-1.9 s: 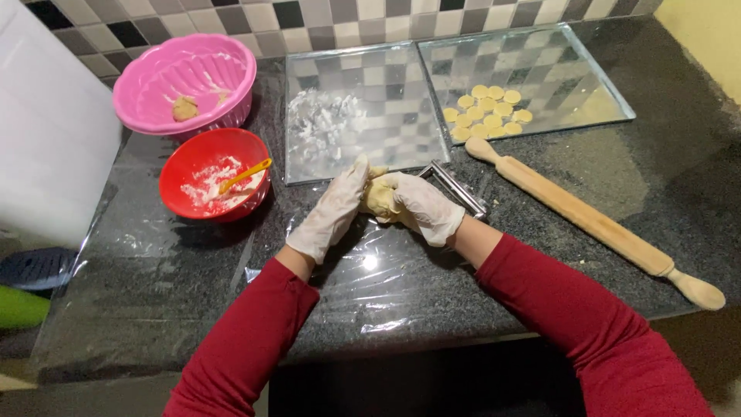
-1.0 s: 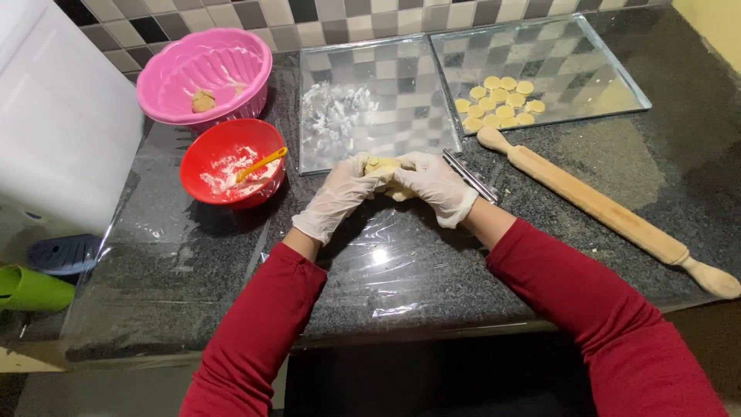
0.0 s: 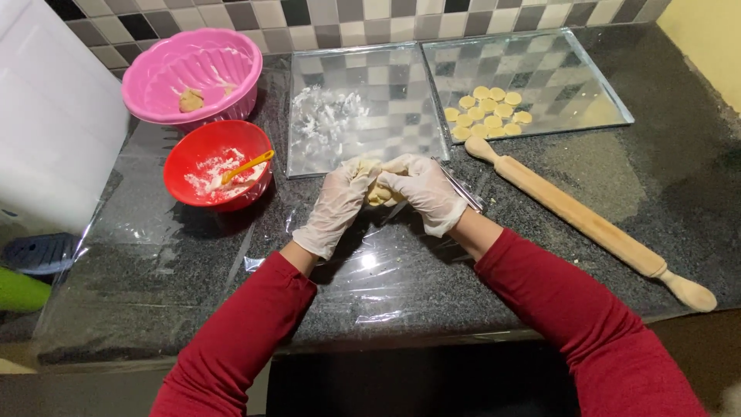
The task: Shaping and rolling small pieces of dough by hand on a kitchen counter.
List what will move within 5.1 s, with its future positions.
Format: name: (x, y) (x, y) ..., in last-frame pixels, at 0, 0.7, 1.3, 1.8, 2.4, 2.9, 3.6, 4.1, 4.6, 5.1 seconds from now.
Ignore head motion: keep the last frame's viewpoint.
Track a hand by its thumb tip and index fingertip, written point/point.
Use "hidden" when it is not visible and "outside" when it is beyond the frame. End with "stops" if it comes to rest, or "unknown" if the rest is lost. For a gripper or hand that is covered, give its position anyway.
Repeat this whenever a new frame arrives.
pale yellow dough lump: (380, 188) (381, 187) (375, 173) (368, 183) (386, 183) (388, 177) (386, 176) (400, 188) (381, 190) (376, 191)
left hand: (378, 160)/(378, 169) (379, 169)/(383, 171) (334, 137)/(380, 161) (340, 138)/(387, 149) (341, 145)/(366, 144) (384, 175)/(378, 155) (397, 175)/(393, 159) (394, 183)/(395, 171) (392, 201)/(382, 171) (371, 155)/(377, 163)
right hand: (374, 177)/(377, 172) (376, 171)/(378, 167) (377, 163)/(380, 156) (376, 164)/(369, 160) (377, 168)/(378, 170) (376, 170)/(379, 165) (389, 153)/(395, 164) (394, 150)/(388, 168) (377, 169)/(362, 157) (373, 197)/(365, 154)

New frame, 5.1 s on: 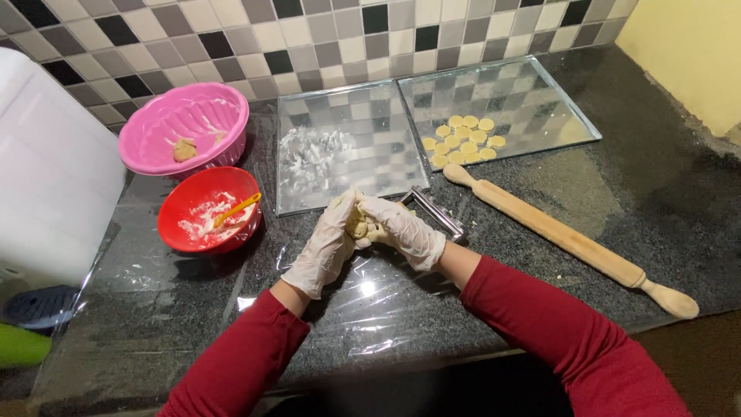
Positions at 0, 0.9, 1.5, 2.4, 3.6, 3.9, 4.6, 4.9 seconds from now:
pale yellow dough lump: (361, 222) (352, 210) (382, 210) (386, 205) (354, 232) (374, 219) (368, 210) (367, 206)
left hand: (354, 190)/(360, 196) (378, 203)/(373, 199) (397, 229)/(380, 185) (376, 209)/(376, 191) (358, 184)/(378, 200) (350, 186)/(378, 196) (354, 211)/(361, 185) (355, 196)/(367, 190)
right hand: (359, 229)/(349, 189) (369, 196)/(359, 201) (371, 185)/(360, 188) (377, 168)/(374, 209) (366, 202)/(357, 204) (364, 192)/(353, 197) (366, 216)/(355, 201) (368, 192)/(362, 196)

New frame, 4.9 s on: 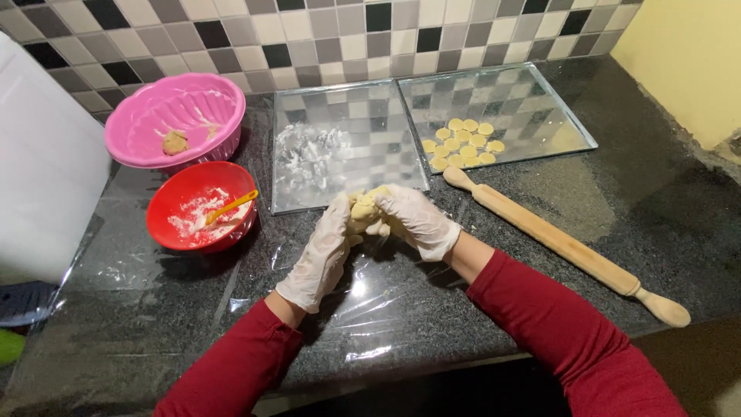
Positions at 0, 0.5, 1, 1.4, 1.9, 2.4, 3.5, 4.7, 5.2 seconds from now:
left hand: (355, 198)/(366, 192) (368, 206)/(359, 184) (363, 205)/(362, 194) (360, 209)/(360, 200) (364, 210)/(364, 208) (366, 218)/(375, 217) (362, 211)/(364, 215) (374, 238)/(379, 222) (362, 227)/(364, 222)
right hand: (368, 194)/(362, 198) (363, 205)/(359, 186) (354, 212)/(358, 201) (357, 212)/(356, 215) (360, 206)/(358, 211) (364, 206)/(362, 217) (356, 223)/(359, 224) (369, 223)/(370, 213) (364, 226)/(370, 224)

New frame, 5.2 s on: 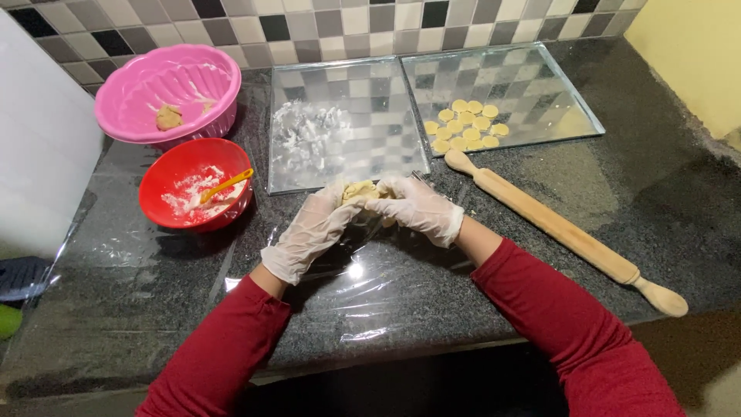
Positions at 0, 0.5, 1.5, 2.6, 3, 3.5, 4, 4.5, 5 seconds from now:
pale yellow dough lump: (361, 192) (366, 228) (353, 234) (372, 242) (372, 242) (372, 242) (372, 242) (372, 242) (358, 240)
metal dough cutter with yellow handle: (419, 178) (419, 178) (419, 178) (414, 205) (437, 196) (464, 198) stops
left hand: (359, 207)/(362, 202) (369, 210)/(369, 212) (352, 194)/(359, 197) (352, 216)/(348, 222) (354, 214)/(358, 204) (350, 205)/(358, 197) (364, 236)/(367, 216) (332, 206)/(333, 188) (329, 205)/(325, 199)
right hand: (361, 206)/(368, 204) (360, 218)/(353, 224) (400, 223)/(370, 212) (422, 231)/(421, 201) (449, 206)/(443, 191) (507, 179)/(499, 157) (520, 213)/(521, 183) (391, 242)/(397, 203) (360, 249)/(361, 238)

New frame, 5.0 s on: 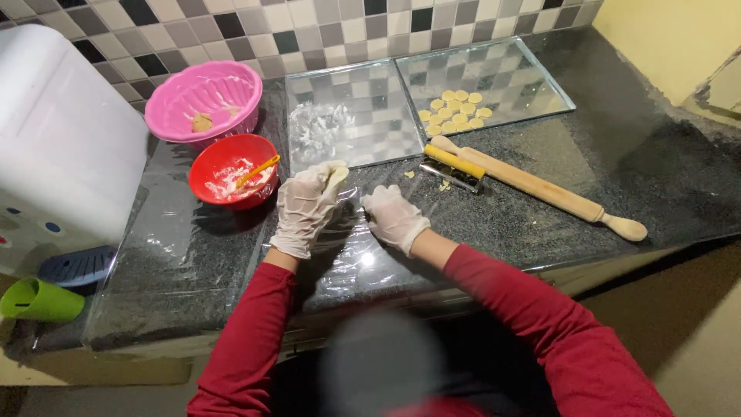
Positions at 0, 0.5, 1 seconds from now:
pale yellow dough lump: (369, 213) (366, 150) (353, 151)
left hand: (345, 172)/(341, 169) (354, 128)/(361, 145) (338, 119)/(362, 127)
right hand: (371, 221)/(371, 211) (372, 137)/(378, 152) (373, 158)/(358, 124)

